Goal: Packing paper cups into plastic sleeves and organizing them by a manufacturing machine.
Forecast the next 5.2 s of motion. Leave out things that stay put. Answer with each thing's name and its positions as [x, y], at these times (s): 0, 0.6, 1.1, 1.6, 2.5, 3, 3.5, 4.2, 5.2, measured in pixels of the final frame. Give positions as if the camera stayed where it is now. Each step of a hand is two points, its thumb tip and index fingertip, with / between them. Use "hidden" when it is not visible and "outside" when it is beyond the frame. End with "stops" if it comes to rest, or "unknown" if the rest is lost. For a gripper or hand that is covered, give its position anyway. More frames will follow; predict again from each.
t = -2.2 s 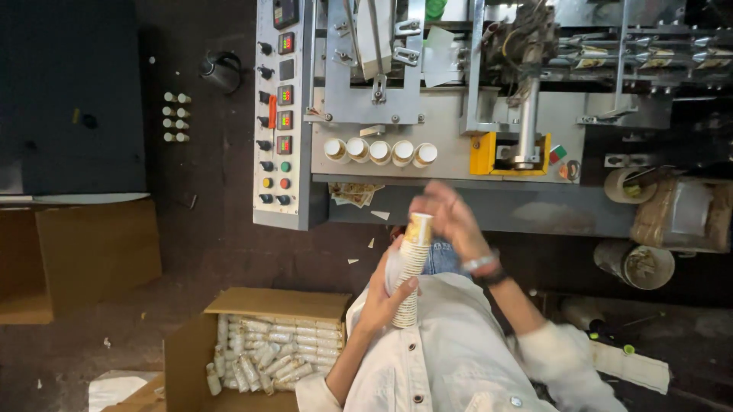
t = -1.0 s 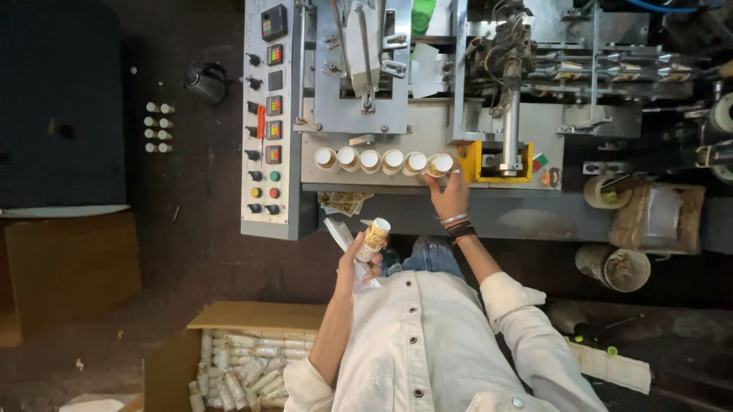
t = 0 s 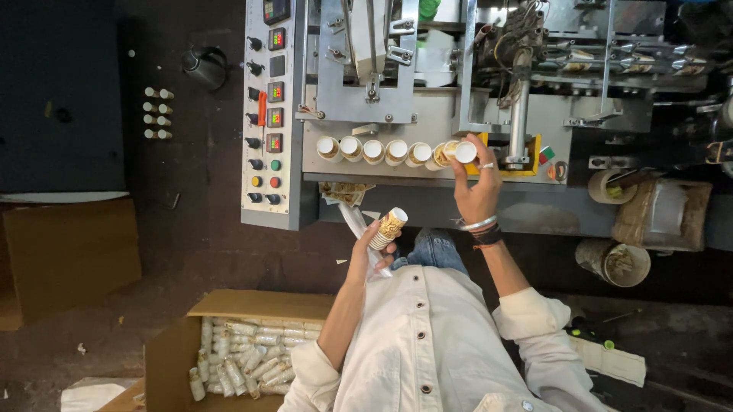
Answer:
bundle of clear plastic sleeves: [357, 227] [401, 215] [447, 210] [490, 208] [542, 223] [515, 211] [459, 226] [457, 233] [424, 210]
stack of printed paper cups: [438, 158] [438, 158] [438, 158] [438, 158] [438, 158] [438, 158] [438, 158] [438, 158] [438, 197]
short stack of printed paper cups: [388, 229] [431, 222] [482, 223] [664, 126] [623, 115] stops
clear plastic sleeve: hidden hidden hidden hidden hidden hidden [633, 209] [482, 263] [443, 222]
left hand: [374, 222]/[390, 223] [420, 216]/[436, 214] [466, 211]/[482, 203] [516, 221]/[500, 205] [552, 248]/[541, 215] [527, 224]/[516, 233] [464, 211]/[473, 219] [479, 241]/[477, 235] [422, 190]/[423, 190]
right hand: [455, 160]/[470, 138] [455, 222]/[457, 201] [479, 235]/[475, 221] [648, 125]/[679, 113] [556, 220]/[553, 218] [551, 224]/[542, 224] [615, 214]/[600, 221] [502, 227]/[502, 242] [445, 181]/[442, 172]

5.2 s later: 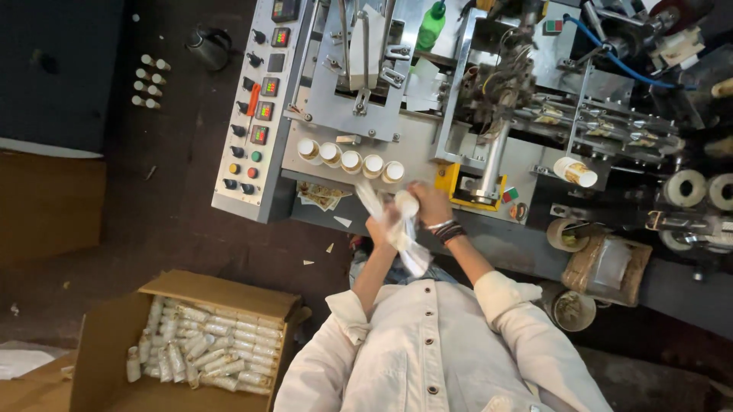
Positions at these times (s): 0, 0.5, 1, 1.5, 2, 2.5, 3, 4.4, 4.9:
bundle of clear plastic sleeves: [387, 223] [356, 229] [301, 259] [291, 281] [346, 226] [379, 219] [372, 223] [361, 220] [321, 236]
stack of printed paper cups: [403, 213] [357, 305] [311, 312] [280, 346] hidden hidden hidden hidden hidden
stack of printed paper cups: [392, 173] [392, 173] [392, 173] [392, 173] [392, 173] [392, 173] [392, 173] [339, 293] [325, 291]
clear plastic sleeve: [403, 238] [358, 299] [312, 308] [280, 344] hidden hidden hidden hidden hidden
clear plastic sleeve: hidden hidden hidden hidden [371, 233] [382, 271] [384, 257] [341, 290] [325, 287]
left hand: [389, 204]/[390, 203] [370, 244]/[372, 242] [312, 273]/[321, 261] [300, 293]/[300, 294] [360, 244]/[360, 238] [398, 234]/[401, 234] [384, 238]/[378, 245] [372, 235]/[375, 234] [333, 254]/[340, 243]
right hand: [411, 198]/[409, 189] [369, 257]/[367, 270] [311, 274]/[313, 257] [312, 275]/[312, 261] [381, 231]/[382, 237] [404, 244]/[400, 224] [412, 229]/[407, 240] [371, 248]/[357, 253] [325, 253]/[327, 238]

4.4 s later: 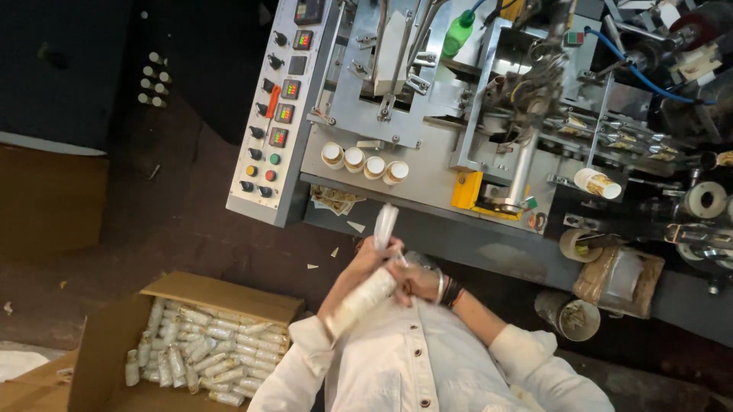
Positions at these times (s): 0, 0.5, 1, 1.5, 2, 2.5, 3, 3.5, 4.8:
bundle of clear plastic sleeves: [385, 229] [347, 244] [305, 293] [369, 233] [385, 235] [374, 230] [383, 224] [388, 233] [376, 210]
stack of printed paper cups: [361, 303] [350, 301] [280, 357] hidden hidden hidden hidden hidden hidden
stack of printed paper cups: [395, 173] [395, 173] [395, 173] [395, 173] [395, 173] [395, 173] [395, 173] [395, 173] [395, 210]
clear plastic sleeve: [364, 300] [351, 297] [280, 354] hidden hidden hidden hidden hidden hidden
clear plastic sleeve: hidden hidden hidden [404, 250] [419, 258] [412, 242] [393, 267] [410, 277] [394, 225]
left hand: [396, 245]/[398, 243] [360, 264]/[365, 252] [305, 303]/[299, 278] [388, 258]/[388, 253] [403, 259]/[403, 251] [390, 243]/[393, 246] [406, 243]/[412, 239] [397, 247]/[397, 250] [388, 206]/[392, 202]
right hand: [398, 259]/[383, 263] [353, 262]/[354, 247] [353, 271]/[353, 253] [410, 252]/[407, 233] [438, 239]/[434, 231] [430, 236]/[429, 227] [416, 238]/[406, 230] [428, 238]/[421, 247] [406, 189]/[410, 173]

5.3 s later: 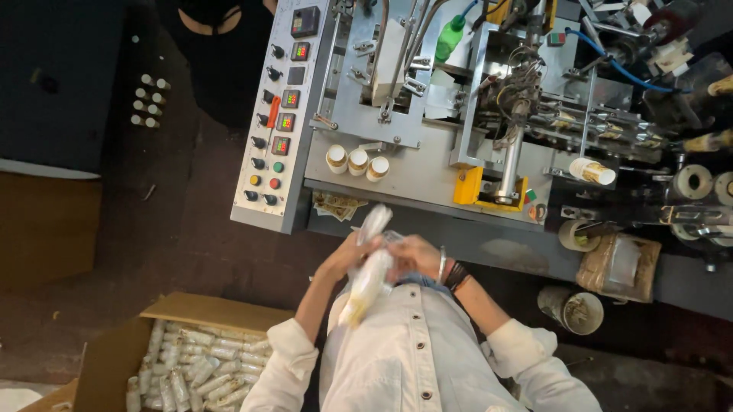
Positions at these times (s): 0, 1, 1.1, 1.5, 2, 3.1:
bundle of clear plastic sleeves: [371, 229] [270, 347] [296, 308] [382, 236] [390, 239] [384, 236]
stack of printed paper cups: [365, 288] [229, 386] hidden hidden hidden hidden
clear plastic sleeve: [366, 285] [229, 386] hidden hidden hidden hidden
clear plastic sleeve: hidden hidden hidden hidden [412, 252] [342, 259]
left hand: [381, 242]/[383, 242] [264, 353]/[262, 344] [292, 318]/[287, 312] [381, 253]/[375, 223] [400, 254]/[401, 260] [382, 263]/[388, 251]
right hand: [390, 250]/[382, 266] [353, 280]/[347, 262] [357, 266]/[357, 252] [376, 254]/[380, 247] [424, 241]/[425, 251] [398, 257]/[394, 260]

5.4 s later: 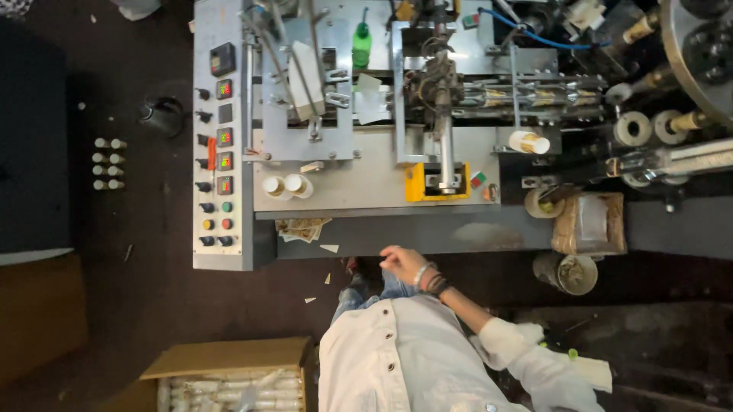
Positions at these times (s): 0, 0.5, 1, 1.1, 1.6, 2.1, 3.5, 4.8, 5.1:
bundle of clear plastic sleeves: hidden [318, 295] [344, 293] [331, 294] [401, 240] [322, 254] [259, 277] [266, 267] [281, 253]
long stack of printed paper cups: [685, 159] [685, 159] outside outside outside [424, 242] [271, 270] [296, 260] [322, 242]
right hand: [385, 266]/[385, 255] [612, 211]/[615, 207] outside outside [729, 185]/outside [470, 238]/[487, 196] [313, 191]/[326, 171] [318, 224]/[327, 198] [314, 250]/[323, 224]

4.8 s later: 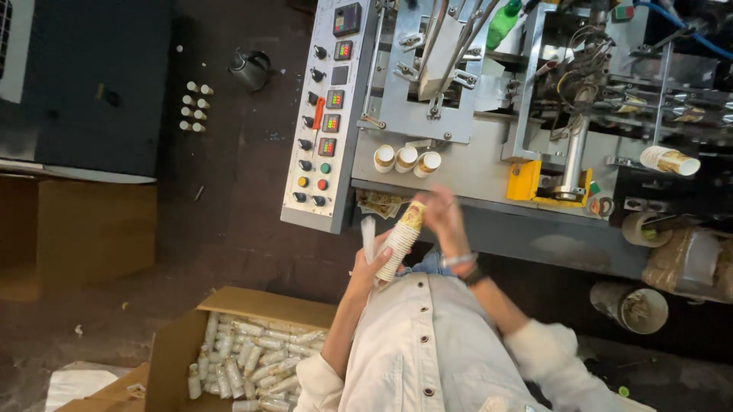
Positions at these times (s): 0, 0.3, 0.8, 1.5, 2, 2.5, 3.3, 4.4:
bundle of clear plastic sleeves: [369, 240] [379, 229] [374, 232] [372, 235] [374, 230] [390, 225] [638, 265] [622, 269]
long stack of printed paper cups: [400, 240] [427, 229] [451, 178] [444, 170] stops
few nested printed paper cups: hidden hidden hidden [458, 166] [482, 181] [651, 211] hidden hidden
left hand: [389, 249]/[395, 230] [388, 230]/[410, 227] [390, 237]/[400, 230] [386, 242]/[394, 240] [389, 240]/[396, 236] [405, 237]/[409, 235] [662, 303]/[633, 249] [634, 282]/[607, 275]
right hand: [429, 210]/[437, 186] [428, 236]/[437, 211] [439, 185]/[459, 170] [447, 172]/[464, 152] [471, 179]/[490, 170] [627, 206]/[663, 201] [716, 171]/outside [647, 168]/[655, 162]

